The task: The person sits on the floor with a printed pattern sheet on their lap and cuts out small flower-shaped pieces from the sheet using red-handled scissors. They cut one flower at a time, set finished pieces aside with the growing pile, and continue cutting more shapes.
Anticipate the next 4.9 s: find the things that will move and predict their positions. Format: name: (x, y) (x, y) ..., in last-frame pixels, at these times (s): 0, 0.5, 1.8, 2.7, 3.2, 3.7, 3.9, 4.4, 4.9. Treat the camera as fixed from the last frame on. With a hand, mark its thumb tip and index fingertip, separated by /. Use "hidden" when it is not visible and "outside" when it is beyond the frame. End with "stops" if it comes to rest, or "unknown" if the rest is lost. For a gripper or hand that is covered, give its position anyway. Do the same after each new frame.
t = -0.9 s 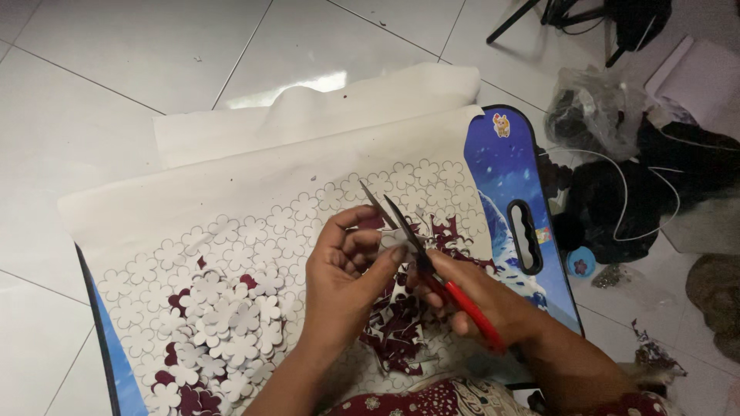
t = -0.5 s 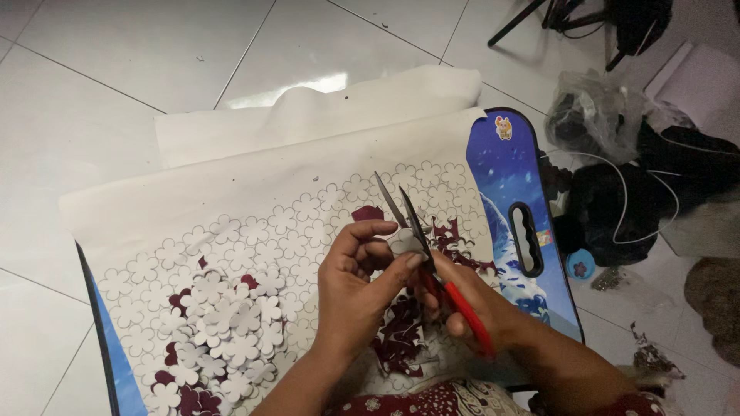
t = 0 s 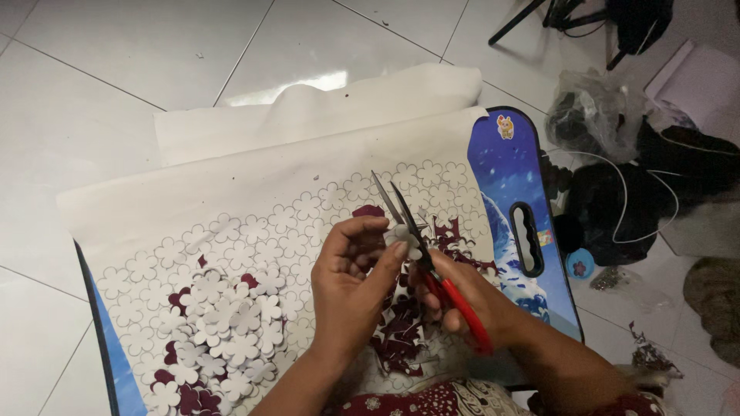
small white flower cutout: (402, 242) (406, 251) (381, 242) (363, 226) (380, 239) (376, 235) (374, 232) (368, 228) (378, 232)
left hand: (399, 248)/(384, 223) (404, 256)/(396, 235) (389, 249)/(366, 221) (360, 232)/(334, 201) (389, 250)/(366, 221) (383, 251)/(360, 218) (378, 245)/(355, 216) (361, 240)/(336, 211) (374, 242)/(350, 208)
right hand: (457, 317)/(412, 280) (464, 317)/(405, 261) (457, 321)/(407, 278) (454, 323)/(432, 301) (450, 324)/(415, 284) (455, 324)/(421, 291) (455, 326)/(429, 294) (450, 329)/(437, 302) (445, 325)/(426, 292)

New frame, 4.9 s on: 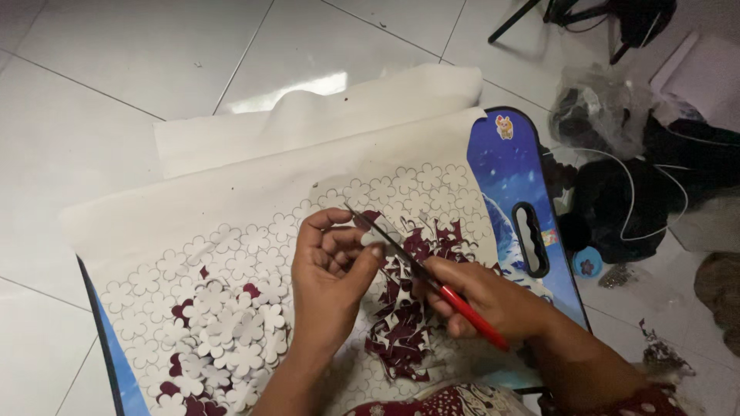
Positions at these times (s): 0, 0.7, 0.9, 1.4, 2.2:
red-handled scissors: (424, 276) (394, 279) (380, 287) (359, 242) (391, 239)
small white flower cutout: (380, 237) (326, 269) (293, 294) (261, 223) (333, 197)
left hand: (377, 247)/(352, 213) (313, 279)/(308, 258) (286, 271)/(289, 262) (281, 200)/(282, 197) (300, 204)/(310, 191)
right hand: (451, 329)/(431, 295) (419, 322)/(394, 316) (412, 334)/(390, 330) (375, 281)/(370, 307) (405, 275)/(390, 280)

